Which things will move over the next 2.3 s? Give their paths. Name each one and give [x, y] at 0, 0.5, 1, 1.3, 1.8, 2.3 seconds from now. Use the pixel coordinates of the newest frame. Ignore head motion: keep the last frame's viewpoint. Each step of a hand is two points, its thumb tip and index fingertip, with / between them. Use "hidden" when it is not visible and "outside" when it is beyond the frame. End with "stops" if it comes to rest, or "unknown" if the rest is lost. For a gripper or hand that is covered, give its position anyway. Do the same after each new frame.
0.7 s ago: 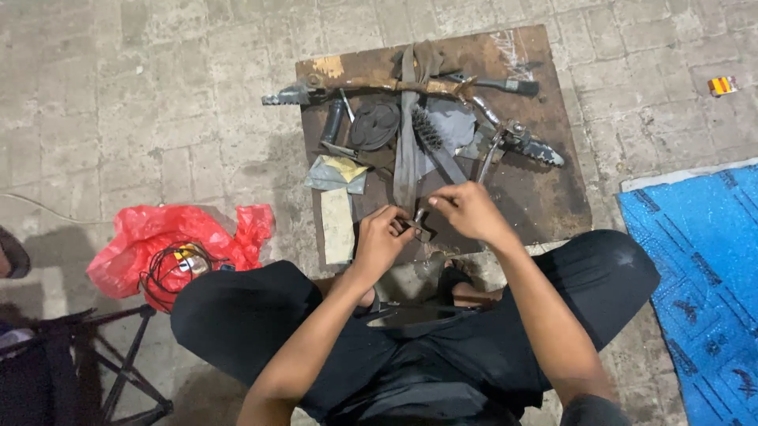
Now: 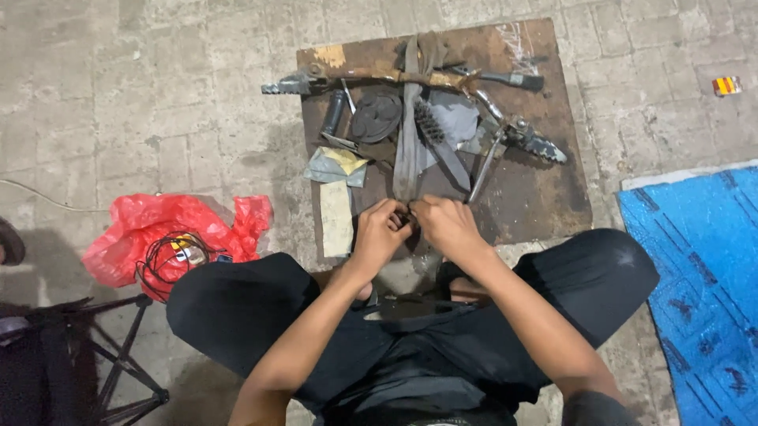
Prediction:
small dark metal bracket: [410, 218] [411, 214] [413, 219] [426, 214] [438, 211] [430, 208]
left hand: [413, 224]/[405, 212] [414, 223]/[405, 215] [410, 225]/[404, 215] [417, 219]/[418, 206] [422, 213]/[435, 197] [420, 218]/[419, 210]
right hand: [420, 210]/[421, 218] [423, 208]/[421, 220] [425, 204]/[432, 217] [451, 193]/[444, 196] [454, 193]/[448, 187] [443, 197]/[437, 192]

